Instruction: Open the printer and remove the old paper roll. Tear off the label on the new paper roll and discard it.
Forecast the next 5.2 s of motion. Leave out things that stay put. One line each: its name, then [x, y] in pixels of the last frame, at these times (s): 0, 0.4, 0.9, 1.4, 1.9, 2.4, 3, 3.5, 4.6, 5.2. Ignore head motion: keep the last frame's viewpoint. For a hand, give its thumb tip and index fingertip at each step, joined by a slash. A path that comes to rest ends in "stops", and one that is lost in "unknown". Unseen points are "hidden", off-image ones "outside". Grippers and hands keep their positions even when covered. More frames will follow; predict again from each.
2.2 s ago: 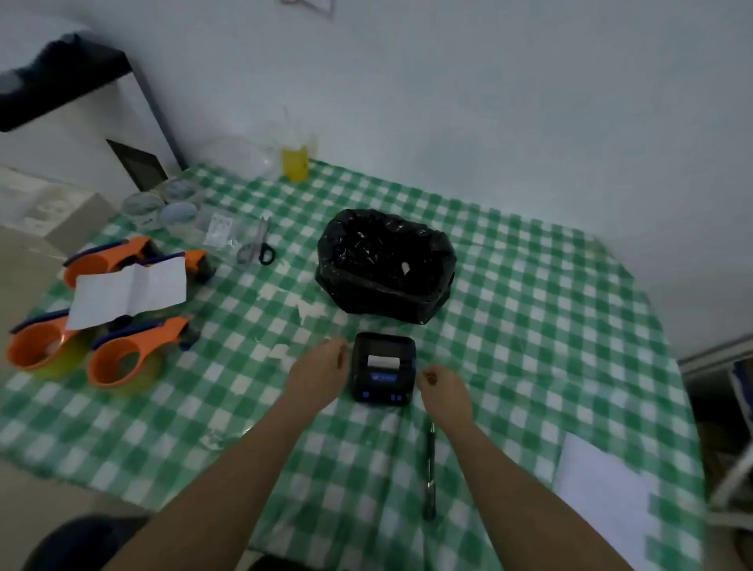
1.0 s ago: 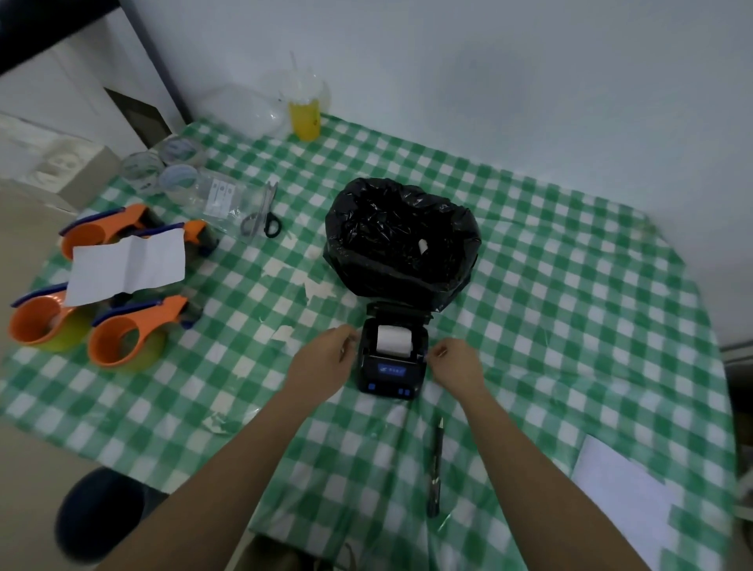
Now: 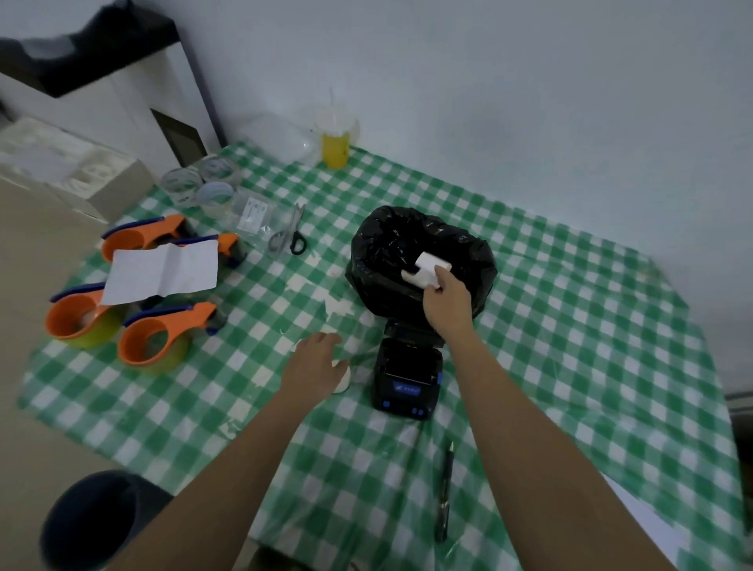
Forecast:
small used paper roll: [428, 270] [395, 286] stops
full white paper roll: [341, 378] [341, 372] [393, 350] [408, 348] [426, 360] [416, 364] [423, 352] [432, 349] [422, 354] [420, 356]
left hand: [345, 358]/[337, 338] [345, 386]/[337, 358] [377, 364]/[389, 324] [396, 320]/[410, 326] [406, 321]/[425, 327] [428, 342]/[432, 331] [430, 328]/[427, 319] [434, 320]/[432, 323] [417, 312]/[420, 327] [412, 313]/[415, 331]
right hand: [430, 286]/[433, 269] [409, 345]/[396, 334] [409, 338]/[395, 332] [427, 336]/[419, 318] [438, 348]/[431, 328] [433, 353]/[428, 338] [436, 340]/[432, 335] [451, 328]/[442, 328] [446, 341]/[436, 339] [445, 348]/[434, 347]

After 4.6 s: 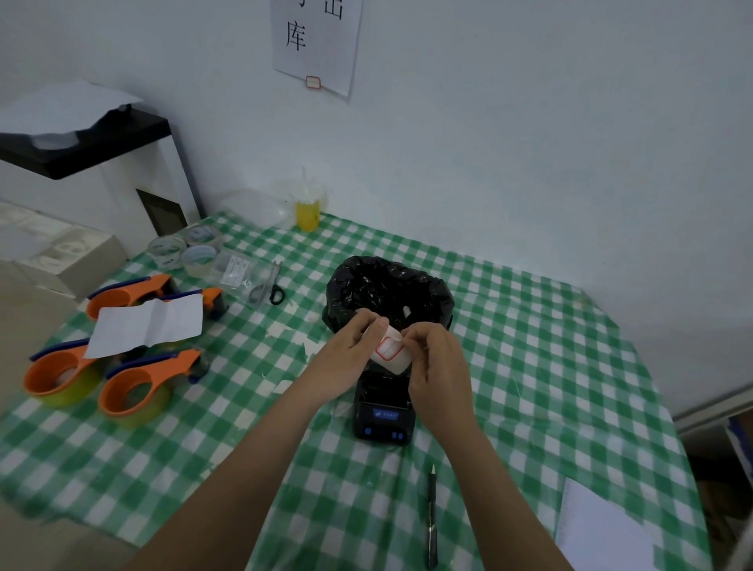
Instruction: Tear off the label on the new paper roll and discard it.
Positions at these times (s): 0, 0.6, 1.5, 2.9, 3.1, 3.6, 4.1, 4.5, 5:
full white paper roll: [392, 351] [390, 352] [389, 340] [387, 347] [386, 347] [389, 351] [415, 343] [426, 334] [420, 333]
red-bordered sticker label: [388, 347] [388, 347] [388, 347] [387, 331] [388, 330] [375, 295] [379, 290] hidden hidden
left hand: [385, 320]/[389, 336] [381, 321]/[386, 340] [358, 304]/[379, 323] [381, 320]/[390, 322] [381, 319]/[388, 319] [366, 289]/[372, 289] [376, 294]/[377, 298] [388, 306]/[373, 302] [367, 295]/[370, 300]
right hand: [410, 340]/[403, 342] [409, 345]/[401, 348] [394, 348]/[397, 324] [393, 347]/[390, 332] [392, 347]/[388, 331] [397, 347]/[391, 337] [421, 339]/[421, 331] [433, 331]/[433, 325] [426, 330]/[427, 323]

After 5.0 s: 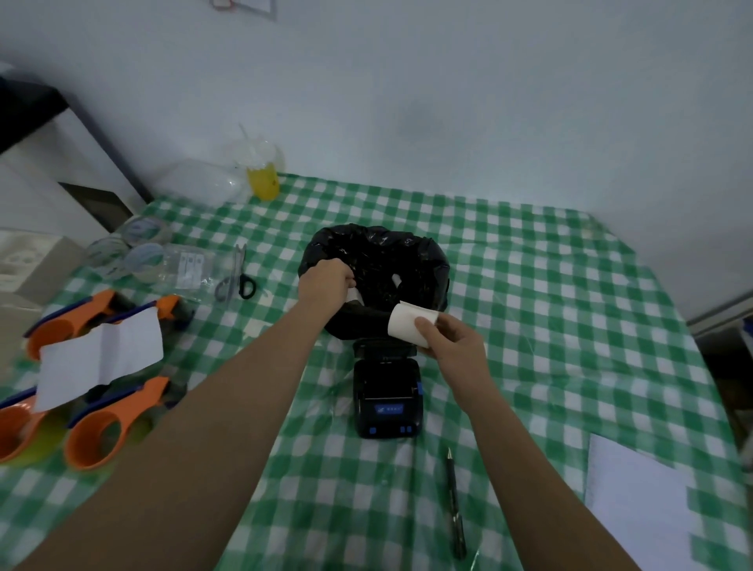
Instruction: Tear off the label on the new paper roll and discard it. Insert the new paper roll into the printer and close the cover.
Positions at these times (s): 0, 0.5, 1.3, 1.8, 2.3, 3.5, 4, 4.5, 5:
full white paper roll: [413, 324] [418, 330] [393, 395] [390, 398] [392, 393] [387, 380] [388, 378] [388, 386] [390, 389]
left hand: [345, 278]/[350, 282] [400, 344]/[403, 310] [403, 421]/[389, 365] [384, 410]/[384, 364] [389, 401]/[387, 372] [355, 356]/[348, 331] [360, 351]/[366, 333] [362, 364]/[372, 353] [363, 380]/[372, 371]
right hand: [420, 319]/[419, 310] [424, 333]/[428, 322] [412, 423]/[409, 393] [397, 421]/[394, 378] [391, 415]/[391, 376] [395, 386]/[391, 367] [399, 386]/[400, 382] [399, 389]/[400, 391] [402, 392]/[400, 390]

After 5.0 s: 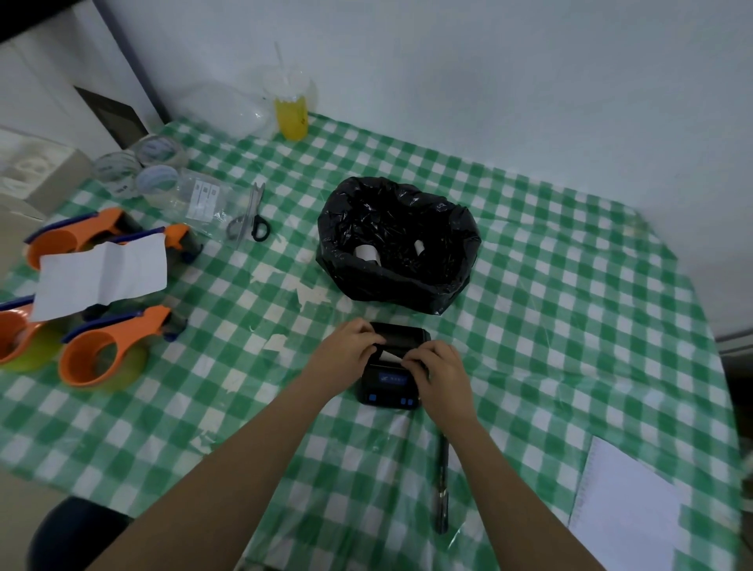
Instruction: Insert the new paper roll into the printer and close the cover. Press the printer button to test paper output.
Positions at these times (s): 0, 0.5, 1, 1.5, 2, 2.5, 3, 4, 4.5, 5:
left hand: [371, 344]/[381, 336] [372, 373]/[377, 342] [372, 373]/[379, 341] [373, 402]/[364, 368] [371, 398]/[371, 371] stops
right hand: [410, 363]/[408, 361] [415, 354]/[416, 341] [431, 393]/[421, 370] [434, 404]/[434, 377] [434, 413]/[436, 385] stops

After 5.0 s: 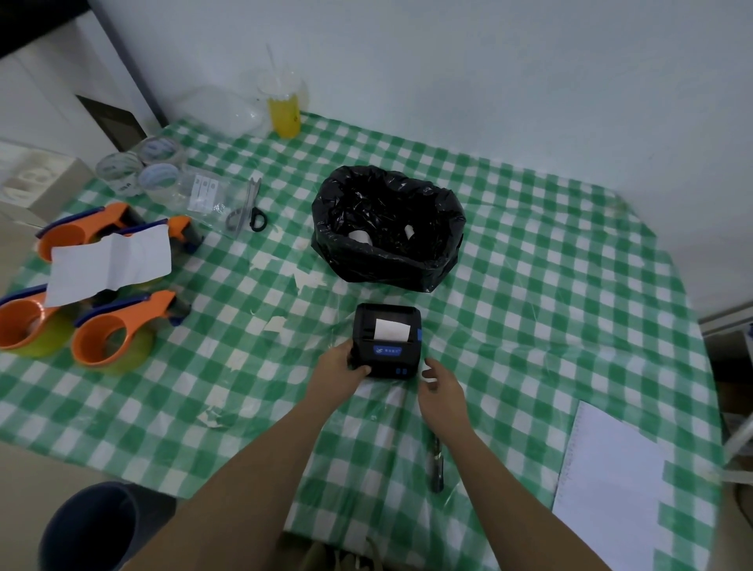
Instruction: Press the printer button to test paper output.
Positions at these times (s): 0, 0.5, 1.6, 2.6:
left hand: [367, 370]/[366, 345] [366, 369]/[366, 346] [357, 365]/[354, 346] [350, 362]/[347, 344]
right hand: [425, 380]/[428, 358] [426, 383]/[426, 358] [407, 373]/[417, 350] [411, 371]/[423, 354]

